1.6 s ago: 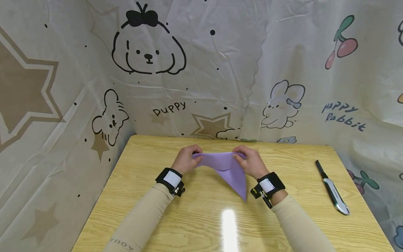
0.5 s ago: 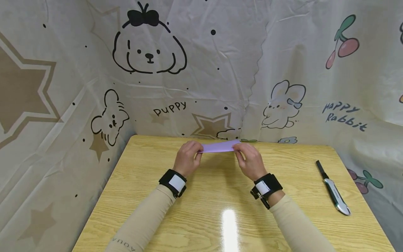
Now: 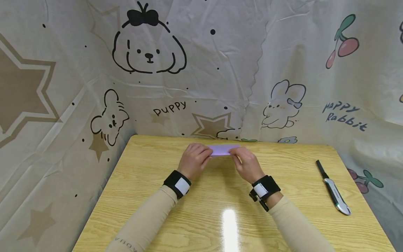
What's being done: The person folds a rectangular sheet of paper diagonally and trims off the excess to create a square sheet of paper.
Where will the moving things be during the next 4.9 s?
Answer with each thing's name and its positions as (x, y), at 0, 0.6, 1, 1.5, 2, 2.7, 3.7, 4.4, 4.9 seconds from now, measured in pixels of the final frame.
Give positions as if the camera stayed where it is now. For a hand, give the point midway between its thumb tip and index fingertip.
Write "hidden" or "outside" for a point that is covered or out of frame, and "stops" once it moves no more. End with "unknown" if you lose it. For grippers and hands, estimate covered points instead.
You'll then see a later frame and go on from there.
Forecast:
left hand: (208, 153) (209, 156) (210, 158) (213, 161) (212, 161) (210, 161) (208, 162) stops
right hand: (226, 154) (222, 157) (218, 159) (216, 161) (216, 162) (218, 162) (220, 161) (223, 161) (225, 161)

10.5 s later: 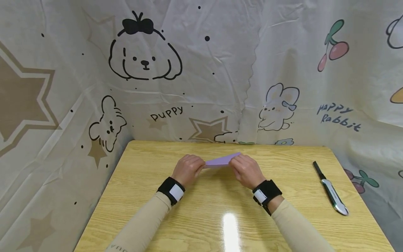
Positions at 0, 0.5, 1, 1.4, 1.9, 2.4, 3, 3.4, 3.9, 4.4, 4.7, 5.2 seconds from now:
left hand: (201, 164) (200, 164) (198, 164) (196, 163) (194, 162) (205, 163) (209, 164) (211, 165) (213, 166) (213, 166) (209, 166) (207, 165)
right hand: (226, 164) (226, 165) (227, 164) (229, 164) (230, 164) (227, 165) (224, 167) (218, 165) (216, 167) (217, 168) (219, 168) (223, 167)

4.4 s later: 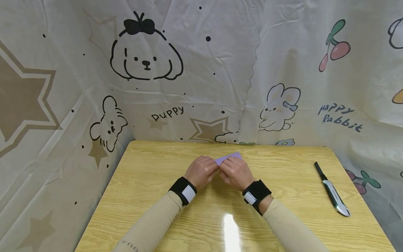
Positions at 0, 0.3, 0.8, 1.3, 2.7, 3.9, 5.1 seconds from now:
left hand: (213, 166) (210, 166) (207, 165) (205, 166) (200, 165) (209, 165) (205, 167)
right hand: (218, 168) (220, 168) (224, 168) (230, 168) (234, 166) (219, 166) (220, 168)

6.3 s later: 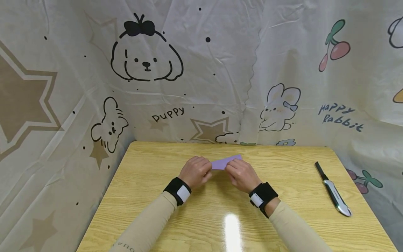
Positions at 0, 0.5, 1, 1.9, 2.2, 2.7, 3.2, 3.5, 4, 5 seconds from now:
purple sheet of paper: (221, 163) (223, 163) (225, 163) (227, 163) (228, 163) (226, 159) (225, 154) (223, 153) (225, 146) (233, 167)
left hand: (205, 168) (202, 167) (196, 165) (193, 163) (191, 163) (196, 161) (199, 161) (201, 161) (209, 156) (213, 168)
right hand: (222, 169) (223, 169) (227, 169) (231, 169) (232, 169) (233, 165) (235, 161) (236, 158) (237, 151) (236, 161)

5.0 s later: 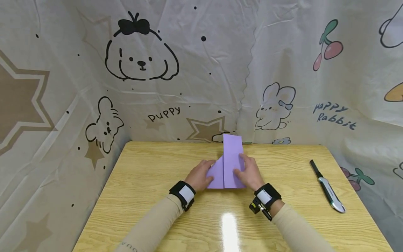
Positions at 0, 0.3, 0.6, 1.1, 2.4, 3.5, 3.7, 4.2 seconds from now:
purple sheet of paper: (229, 166) (229, 172) (229, 177) stops
left hand: (210, 167) (210, 175) (211, 183) (212, 184) stops
right hand: (232, 160) (230, 169) (229, 174) (228, 177) (270, 169) (314, 180) (316, 184) (315, 183)

